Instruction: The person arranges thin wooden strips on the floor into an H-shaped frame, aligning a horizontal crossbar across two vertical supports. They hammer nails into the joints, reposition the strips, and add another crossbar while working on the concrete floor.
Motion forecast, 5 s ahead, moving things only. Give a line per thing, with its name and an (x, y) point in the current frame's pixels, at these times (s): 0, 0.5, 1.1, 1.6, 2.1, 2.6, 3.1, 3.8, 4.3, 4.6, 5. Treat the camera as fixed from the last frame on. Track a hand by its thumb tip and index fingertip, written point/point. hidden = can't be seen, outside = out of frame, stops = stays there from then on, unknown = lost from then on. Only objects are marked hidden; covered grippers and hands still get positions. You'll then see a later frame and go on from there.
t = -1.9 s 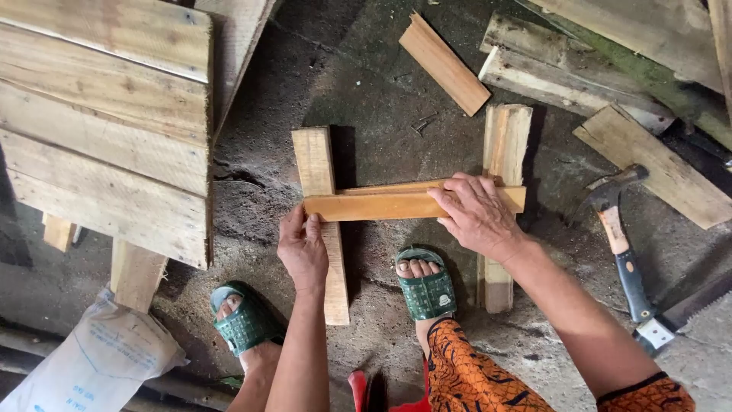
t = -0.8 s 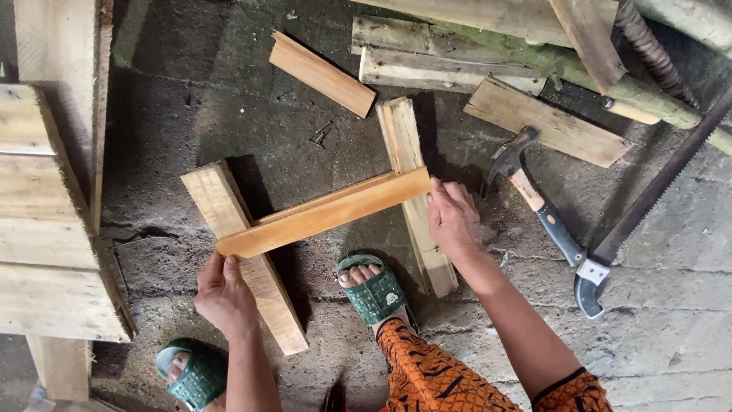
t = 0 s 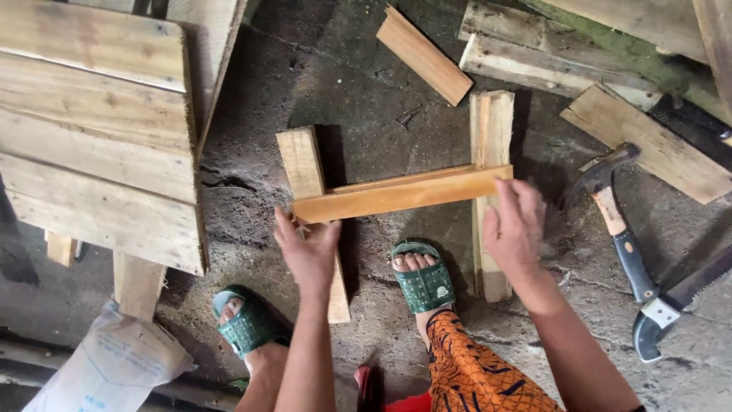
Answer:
claw hammer: (619, 232) (619, 232) (619, 232) (619, 232) (619, 232) (619, 232) (627, 241) (591, 270) (581, 264) (568, 269) (565, 267)
left hand: (340, 221)/(277, 207) (329, 219)/(278, 203) (329, 213)/(296, 204) (330, 215)/(298, 206) (312, 234)/(267, 220) (428, 219)/(437, 176) (392, 262)/(389, 236) (414, 123)/(412, 122) (393, 114)/(391, 117) (400, 129)/(395, 125) (391, 121)/(396, 121)
right hand: (490, 204)/(492, 176) (378, 213)/(362, 195) (367, 209)/(353, 193) (368, 208)/(356, 193) (383, 235)/(372, 224) (512, 252)/(510, 234) (608, 230)/(637, 209) (587, 258)/(576, 253) (578, 253)/(567, 242) (559, 256)/(556, 242) (552, 262)/(553, 239)

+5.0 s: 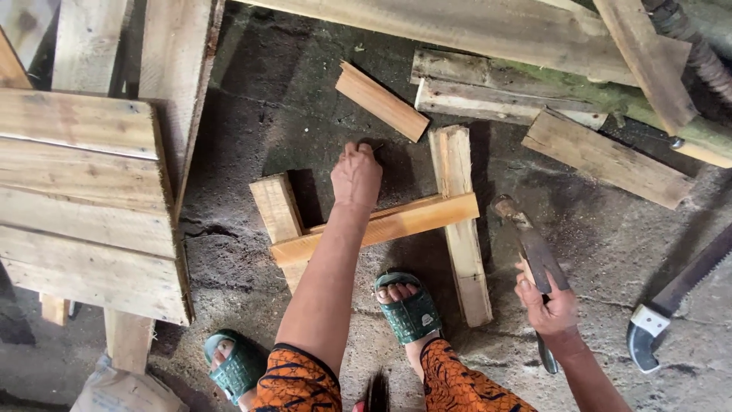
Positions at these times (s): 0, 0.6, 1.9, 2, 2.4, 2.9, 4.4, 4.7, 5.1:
claw hammer: (539, 286) (515, 283) (377, 285) (375, 284) (381, 278) (373, 284) (388, 278) stops
small metal nail: hidden (329, 166) (279, 252) (281, 254) (288, 246) (291, 249) (293, 245) (270, 259) (285, 247)
left hand: (359, 160)/(365, 159) (329, 170)/(332, 165) (281, 254)/(278, 253) (284, 252)/(282, 252) (290, 248)/(288, 249) (296, 245)/(292, 247) (294, 245)/(290, 246) (271, 258)/(272, 260) (284, 246)/(284, 251)
right hand: (524, 283)/(523, 260) (501, 283)/(495, 274) (354, 296)/(351, 287) (353, 294)/(347, 284) (365, 291)/(358, 271) (361, 293)/(352, 270) (378, 286)/(370, 263) stops

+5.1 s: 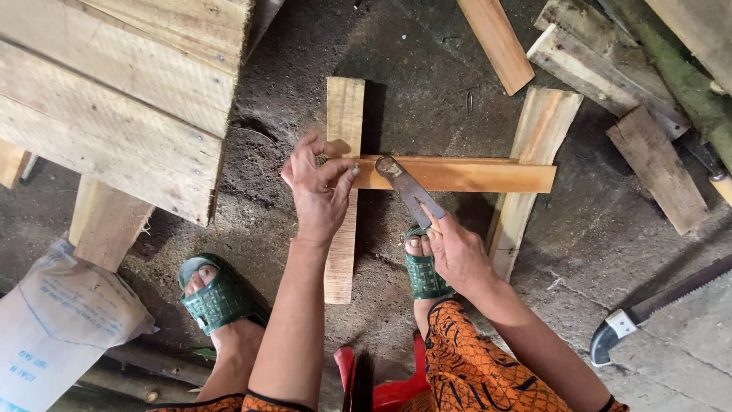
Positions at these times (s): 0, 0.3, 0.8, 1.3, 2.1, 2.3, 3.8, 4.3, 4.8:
claw hammer: (438, 230) (437, 228) (437, 227) (438, 228) (441, 232) (436, 230) (435, 227) (428, 245) (410, 237)
left hand: (357, 164)/(353, 169) (353, 166)/(353, 166) (352, 163)/(348, 165) (356, 164)/(352, 168) (357, 164)/(355, 166) (360, 163)/(356, 165) (353, 171)/(323, 152) stops
right hand: (434, 233)/(428, 207) (436, 232)/(427, 205) (436, 233)/(429, 208) (436, 231)/(430, 205) (436, 239)/(430, 216) (428, 239)/(423, 222) (425, 233)/(420, 214) (425, 248)/(419, 216) (415, 239)/(403, 199)

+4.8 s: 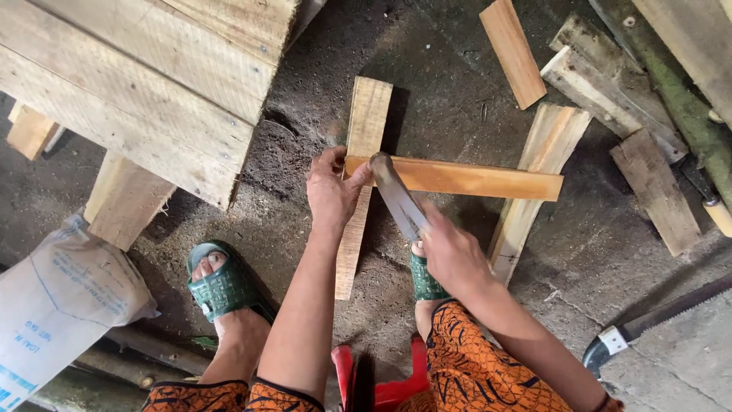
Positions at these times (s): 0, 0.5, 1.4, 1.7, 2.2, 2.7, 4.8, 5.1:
long orange wooden strip: (453, 179) (450, 179) (467, 184) (465, 182) (460, 184) (466, 184) (429, 208) (437, 169)
pale tan wooden plank: (361, 195) (361, 195) (361, 195) (361, 195) (361, 195) (361, 195) (309, 219) (322, 197)
pale rough-edged wooden plank: (534, 195) (534, 195) (534, 195) (534, 195) (534, 195) (534, 195) (534, 195) (469, 180)
H-shaped wooden frame: (455, 165) (455, 165) (455, 165) (455, 165) (455, 165) (455, 165) outside (702, 255)
claw hammer: (427, 235) (547, 251) (570, 278) stops
left hand: (370, 167)/(344, 152) (369, 167)/(341, 150) (381, 204)/(336, 152) (376, 200)/(340, 152) (374, 195)/(335, 155) (372, 190)/(331, 150) (318, 198)/(313, 184) (333, 166)/(322, 159)
right hand: (428, 239)/(420, 199) (542, 251)/(545, 253) (514, 208)/(551, 175) (516, 208)/(546, 176) (517, 207)/(553, 175) (515, 212)/(567, 178) outside (459, 249)/(484, 212)

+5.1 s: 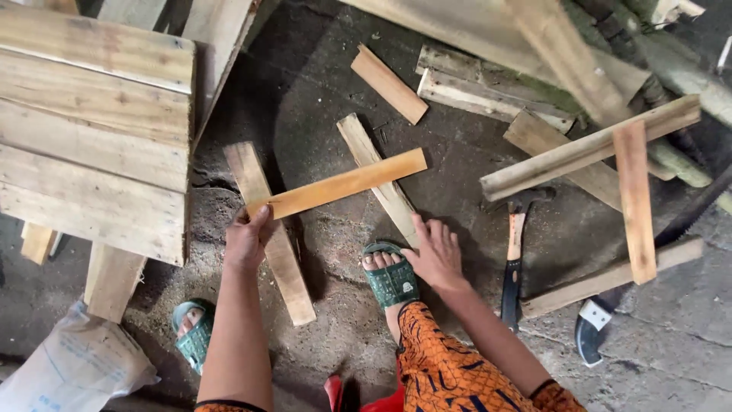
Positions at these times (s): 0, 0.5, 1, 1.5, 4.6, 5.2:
long orange wooden strip: (337, 185) (350, 233) (350, 233) (329, 203) (349, 200) (349, 200)
pale rough-edged wooden plank: (387, 190) (444, 236) (430, 224) (430, 224) (468, 210) (501, 215)
left hand: (267, 206)/(262, 204) (218, 288)/(208, 259) outside (266, 284)/(251, 264) unknown
right hand: (406, 253)/(417, 214) (451, 283)/(470, 259) (441, 255)/(447, 225) (418, 202)/(426, 171) (480, 258)/(483, 230) (519, 308)/(522, 256)

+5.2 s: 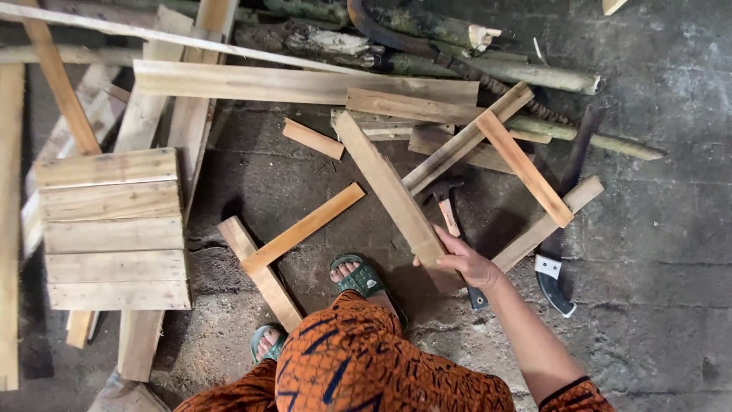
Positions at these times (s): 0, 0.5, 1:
pale rough-edged wooden plank: (395, 199) (386, 232) (355, 206)
right hand: (436, 263)/(429, 227) (436, 271)/(410, 262) (425, 272)/(412, 236)

